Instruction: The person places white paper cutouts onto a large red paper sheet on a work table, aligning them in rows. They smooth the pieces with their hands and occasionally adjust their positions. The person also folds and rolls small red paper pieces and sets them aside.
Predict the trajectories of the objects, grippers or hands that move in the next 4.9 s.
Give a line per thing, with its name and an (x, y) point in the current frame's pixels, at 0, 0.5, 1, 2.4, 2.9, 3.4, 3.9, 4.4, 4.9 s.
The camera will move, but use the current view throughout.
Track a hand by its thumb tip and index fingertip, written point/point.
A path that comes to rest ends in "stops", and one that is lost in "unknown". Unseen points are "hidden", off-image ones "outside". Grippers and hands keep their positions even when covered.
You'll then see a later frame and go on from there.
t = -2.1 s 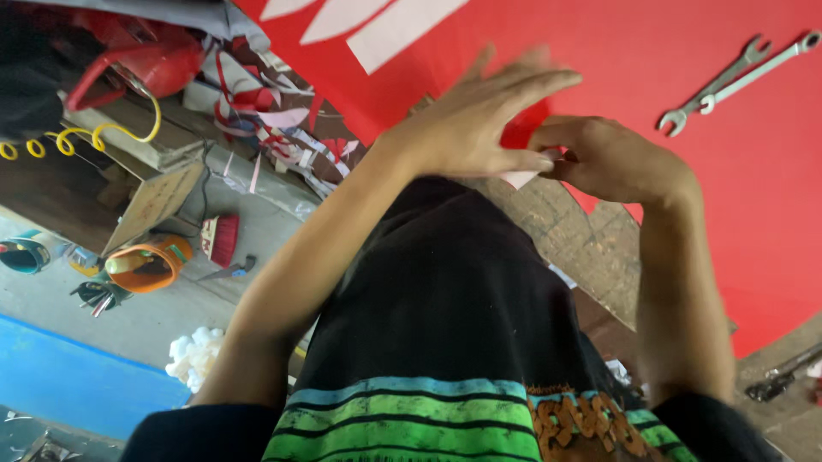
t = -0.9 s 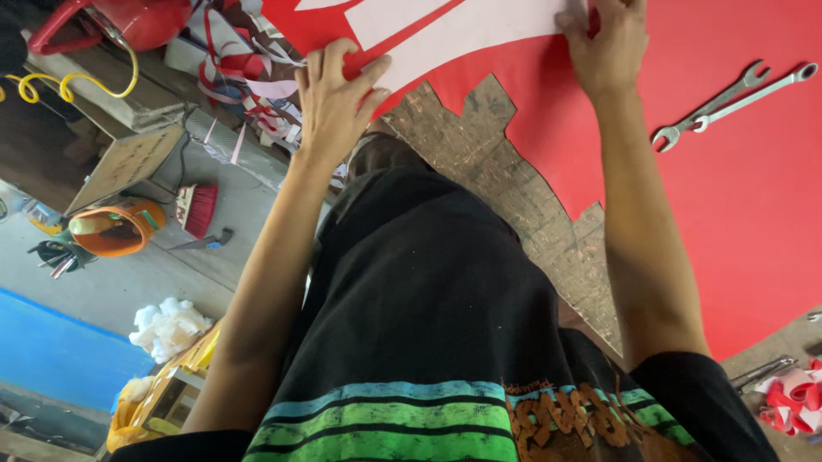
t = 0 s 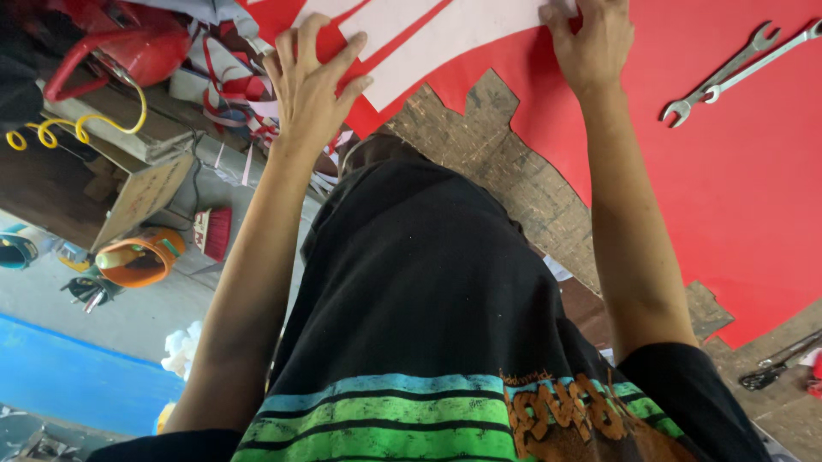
white flared paper cutout: (450, 36) (465, 33) (477, 28) (486, 23) (486, 23) (486, 23) (467, 32) (474, 21) (474, 21)
left hand: (367, 86)/(359, 44) (381, 96)/(369, 47) (382, 84)/(347, 18) (370, 23)/outside (212, 56)/(187, 38) (306, 139)/(293, 111) (376, 110)/(386, 86) (373, 113)/(388, 91) (414, 284)/(452, 281)
right hand: (554, 15)/outside (571, 5)/outside outside outside (610, 105)/(638, 92) (613, 13)/outside (559, 27)/outside (623, 0)/outside outside

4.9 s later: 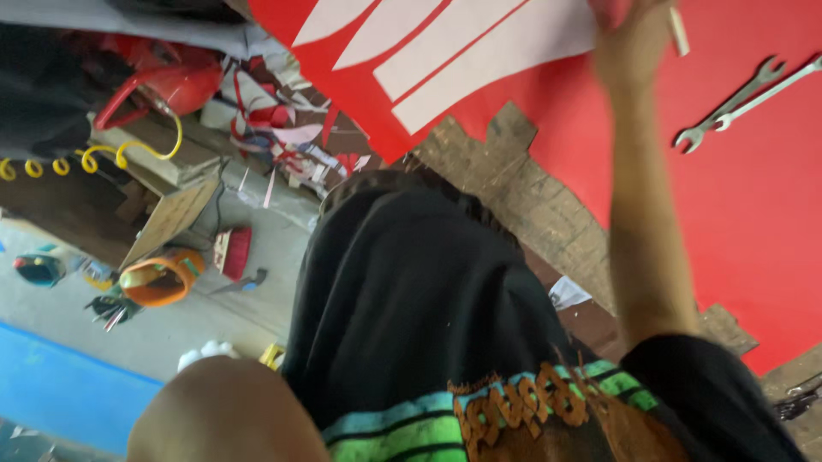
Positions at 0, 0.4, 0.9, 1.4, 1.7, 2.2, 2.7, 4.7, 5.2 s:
large gray open-ended wrench: (730, 105) (730, 105) (730, 105) (730, 105) (723, 100) (745, 105) (654, 172) hidden hidden
left hand: (442, 288)/(476, 286) (394, 141)/(413, 112) (374, 140)/(396, 111) (337, 170)/(334, 164) (322, 258)/(318, 257) (319, 218)/(316, 214) (224, 13)/outside outside outside
right hand: (592, 20)/outside (549, 59)/(582, 18) (550, 59)/(580, 15) (661, 96)/(695, 78) (670, 133)/(697, 134) (685, 122)/(695, 132) (636, 173)/(670, 168) outside outside

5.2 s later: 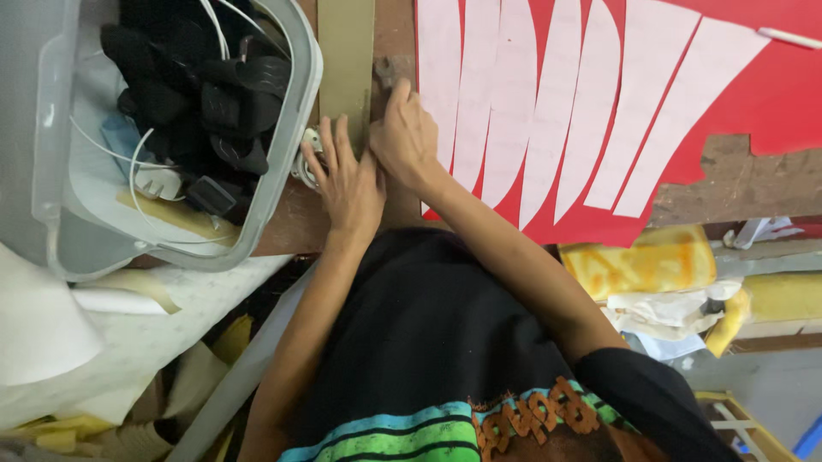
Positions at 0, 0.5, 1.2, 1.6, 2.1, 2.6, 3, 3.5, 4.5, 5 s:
small dark open-ended wrench: (389, 87) (442, 97) (438, 29) (433, 26) (428, 21) stops
left hand: (378, 169)/(372, 137) (399, 98)/(401, 64) (426, 115)/(423, 49) (429, 118)/(420, 70) (427, 191)/(430, 131) (424, 171)/(415, 122) (425, 94)/(411, 12) (428, 97)/(421, 5) (426, 100)/outside outside
right hand: (385, 121)/(401, 97) (435, 119)/(438, 114) (440, 45)/(445, 32) (471, 83)/(478, 77) (512, 180)/(514, 166) (547, 213)/(551, 199) (573, 211)/(576, 196) (551, 211)/(552, 198) (554, 215)/(556, 202) (568, 211)/(565, 199)

